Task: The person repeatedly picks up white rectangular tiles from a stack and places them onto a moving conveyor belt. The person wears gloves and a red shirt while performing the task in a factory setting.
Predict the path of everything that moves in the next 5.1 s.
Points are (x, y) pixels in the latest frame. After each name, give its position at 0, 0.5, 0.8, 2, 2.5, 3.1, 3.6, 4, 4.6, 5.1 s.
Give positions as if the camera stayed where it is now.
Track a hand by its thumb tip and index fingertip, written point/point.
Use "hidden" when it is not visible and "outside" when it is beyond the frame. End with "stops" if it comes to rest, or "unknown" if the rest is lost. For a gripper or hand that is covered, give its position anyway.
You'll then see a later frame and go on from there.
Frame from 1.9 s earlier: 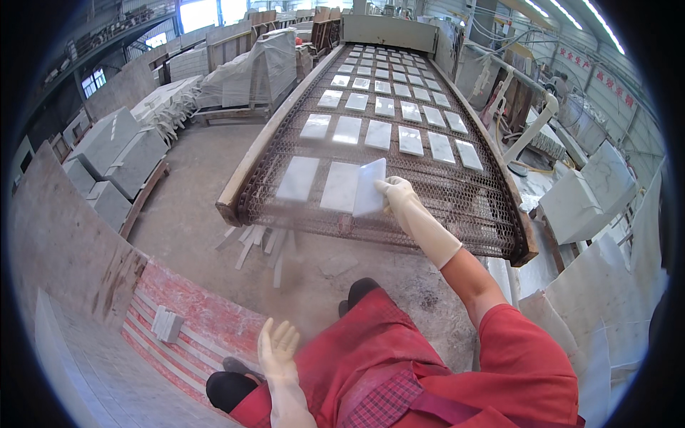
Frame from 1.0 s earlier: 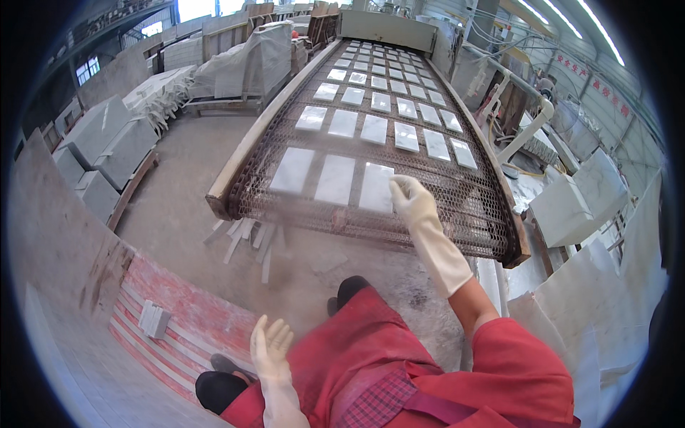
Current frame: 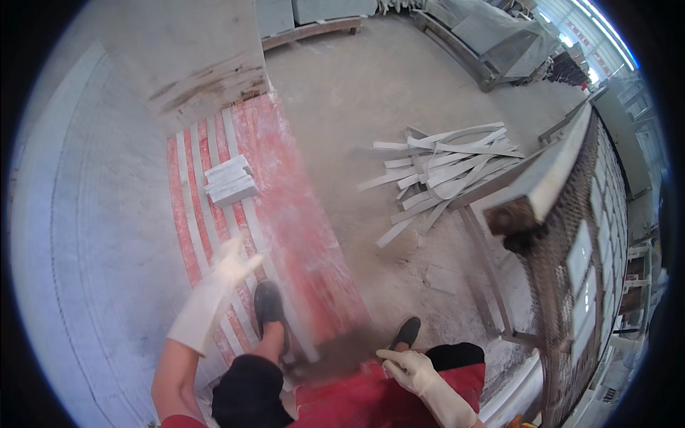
stack of white tiles: (226, 172) (226, 172) (226, 172) (226, 172) (233, 167) (252, 243) (326, 388) (400, 414) (446, 395) (403, 379)
stack of white tiles: (232, 188) (232, 188) (233, 190) hidden (312, 317) (310, 316) hidden hidden hidden hidden
left hand: (258, 257)/(243, 229) (216, 206)/(202, 174) (219, 208)/(204, 174) (318, 318)/(319, 309) (228, 176)/(219, 150) (257, 246)/(246, 234) (330, 409)/(327, 360) (377, 418)/(383, 367) (399, 394)/(408, 356) (383, 396)/(375, 352)
right hand: (387, 364)/(381, 354) (383, 340)/(377, 336) (376, 345)/(370, 339) (327, 321)/(318, 291) (331, 328)/(321, 300) (327, 319)/(318, 297) (368, 374)/(338, 371) (436, 427)/(405, 404) (489, 410)/(466, 382) (580, 347)/(584, 334)

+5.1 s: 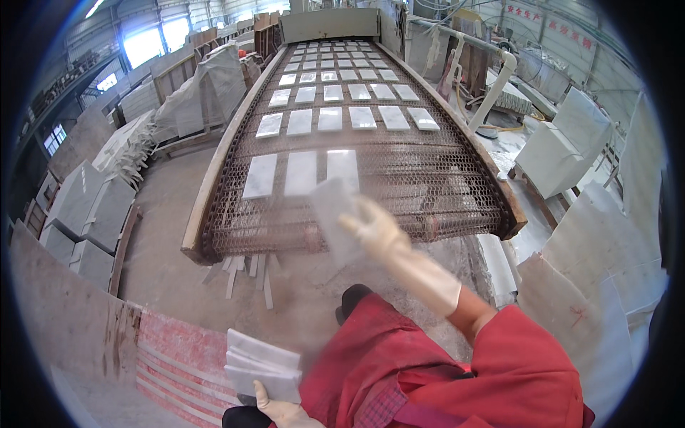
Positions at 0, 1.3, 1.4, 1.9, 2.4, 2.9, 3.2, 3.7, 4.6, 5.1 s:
stack of white tiles: (263, 367) (264, 381) (265, 380) (272, 375) (264, 377) (260, 374) (267, 373) (272, 370) (277, 375) (278, 373)
white marble tile: (339, 221) (382, 164) (382, 164) (382, 164) (382, 164) (382, 164) (382, 164) (382, 164) (374, 159) (373, 158)
white marble tile: hidden hidden hidden hidden hidden (310, 266) (423, 162) (441, 162) stops
left hand: (253, 382)/(252, 368) (248, 384)/(253, 374) (249, 383)/(254, 372) (257, 376)/(261, 364) (259, 386)/(263, 370) (255, 378)/(263, 364) (260, 369)/(267, 359) (269, 364)/(274, 355) (271, 374)/(274, 364) (274, 375)/(276, 367)
right hand: (342, 221)/(350, 204) (413, 166)/(413, 165) (415, 161)/(416, 162) (361, 245)/(361, 238) (277, 365)/(280, 364) (330, 268)/(330, 271) (435, 165)/(432, 164) (437, 159)/(444, 155) (355, 174)/(364, 166) (397, 166)/(408, 165)

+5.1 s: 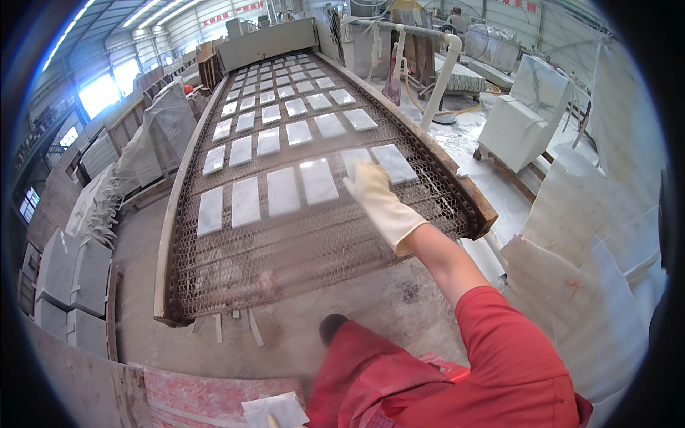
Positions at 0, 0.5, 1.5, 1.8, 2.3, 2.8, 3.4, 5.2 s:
stack of white tiles: (274, 412) (272, 411) (261, 425) (266, 422) (265, 422) hidden hidden hidden
stack of white tiles: hidden hidden hidden hidden hidden (251, 425) (251, 425) (281, 405)
white marble tile: (359, 168) (342, 169) stops
white marble tile: hidden hidden (217, 311) (213, 295) (204, 278) stops
white marble tile: hidden hidden hidden hidden hidden (240, 383) (254, 278) (246, 256)
left hand: (270, 415)/(272, 405) (266, 414)/(271, 405) (252, 427)/(235, 416) (258, 423)/(241, 413) (255, 424)/(242, 410) (257, 417)/(256, 396) (260, 415)/(257, 396) (288, 412)/(267, 403)
right hand: (346, 179)/(358, 174) (331, 188)/(344, 178) (231, 305)/(234, 317) (224, 296)/(221, 311) (228, 340)/(234, 347) (269, 374)/(272, 375) (270, 282)/(269, 285) (299, 355)/(305, 361)

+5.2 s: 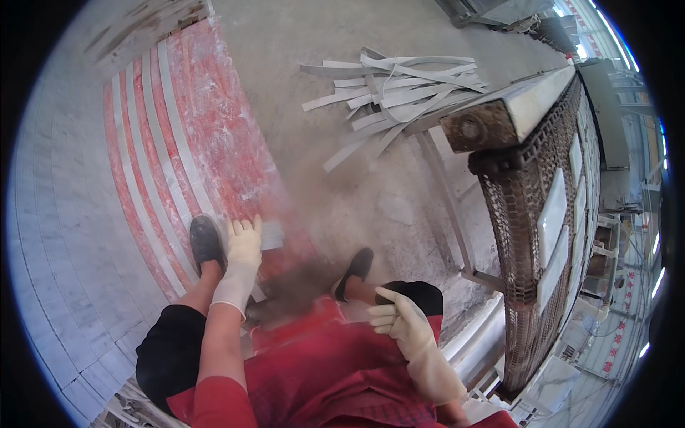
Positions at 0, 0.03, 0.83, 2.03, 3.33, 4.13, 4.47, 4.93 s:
stack of white tiles: (260, 235) (261, 237) (303, 261) (301, 333) (351, 380) (375, 387) (361, 351) (314, 323)
white marble tile: hidden hidden hidden (488, 325) (558, 273) stops
left hand: (255, 247)/(255, 216) (255, 248)/(255, 218) (311, 272)/(293, 254) (283, 365)/(304, 307) (332, 419)/(373, 345) (361, 421)/(376, 348) (335, 362)/(361, 315) (309, 350)/(316, 302)
right hand: (399, 296)/(380, 292) (397, 294)/(378, 291) (385, 284)/(369, 278) (494, 336)/(484, 316) (481, 354)/(473, 330) (407, 400)/(381, 371) (410, 367)/(386, 340) (512, 327)/(509, 312)

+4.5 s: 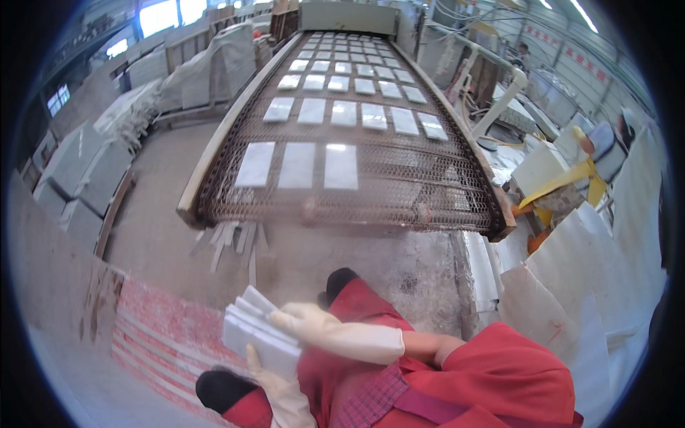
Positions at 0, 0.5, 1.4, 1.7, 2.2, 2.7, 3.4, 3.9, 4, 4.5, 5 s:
stack of white tiles: (260, 334) (250, 346) (265, 342) (242, 350) (244, 352) (260, 353) hidden hidden hidden hidden hidden
white marble tile: hidden (321, 231) (376, 156) stops
white marble tile: hidden hidden hidden (375, 190) (415, 167) (412, 159) stops
white marble tile: hidden hidden hidden hidden hidden hidden (414, 177) (437, 167) stops
left hand: (241, 346)/(258, 321) (240, 354)/(246, 337) (254, 355)/(268, 328) (233, 352)/(238, 333) (233, 356)/(242, 333) (247, 366)/(255, 326) unknown
right hand: (270, 316)/(276, 319) (332, 229)/(336, 223) (280, 318)/(286, 317) (386, 193)/(383, 197) (411, 178)/(415, 175) (262, 337)/(263, 338) (424, 177)/(423, 169) (443, 164)/(445, 164) (442, 163)/(444, 164) (443, 164)/(451, 163) (428, 175)/(440, 174)

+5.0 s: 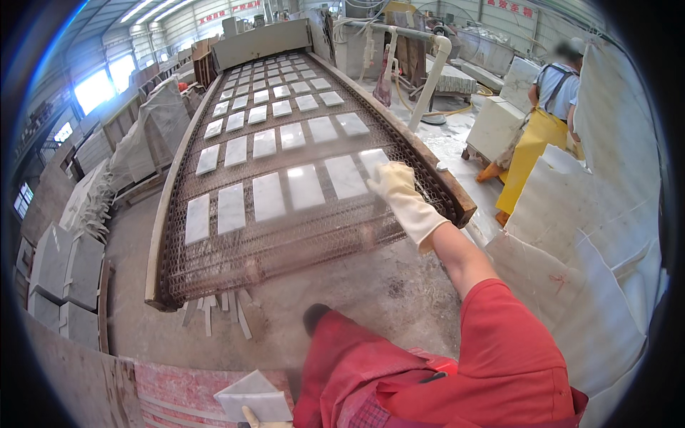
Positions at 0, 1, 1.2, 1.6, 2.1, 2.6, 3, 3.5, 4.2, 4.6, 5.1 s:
stack of white tiles: hidden (274, 395) (284, 396) (266, 397) (265, 396) (266, 392) (267, 393) (262, 394) (274, 393) (257, 405) (265, 395)
white marble tile: (377, 167) (353, 182) stops
white marble tile: hidden (254, 387) (262, 389) (221, 338) (206, 292) (205, 292) (204, 288) stops
white marble tile: hidden hidden hidden hidden hidden hidden hidden hidden (272, 387) (260, 335) (240, 280)
right hand: (369, 182)/(382, 177) (282, 368)/(297, 372) (286, 376)/(302, 376) (253, 328)/(262, 331) (225, 288)/(228, 298) (229, 295)/(229, 301) (229, 289)/(229, 296) (231, 345)/(238, 344) (270, 393)/(280, 380) (258, 337)/(261, 331) (238, 274)/(245, 277)

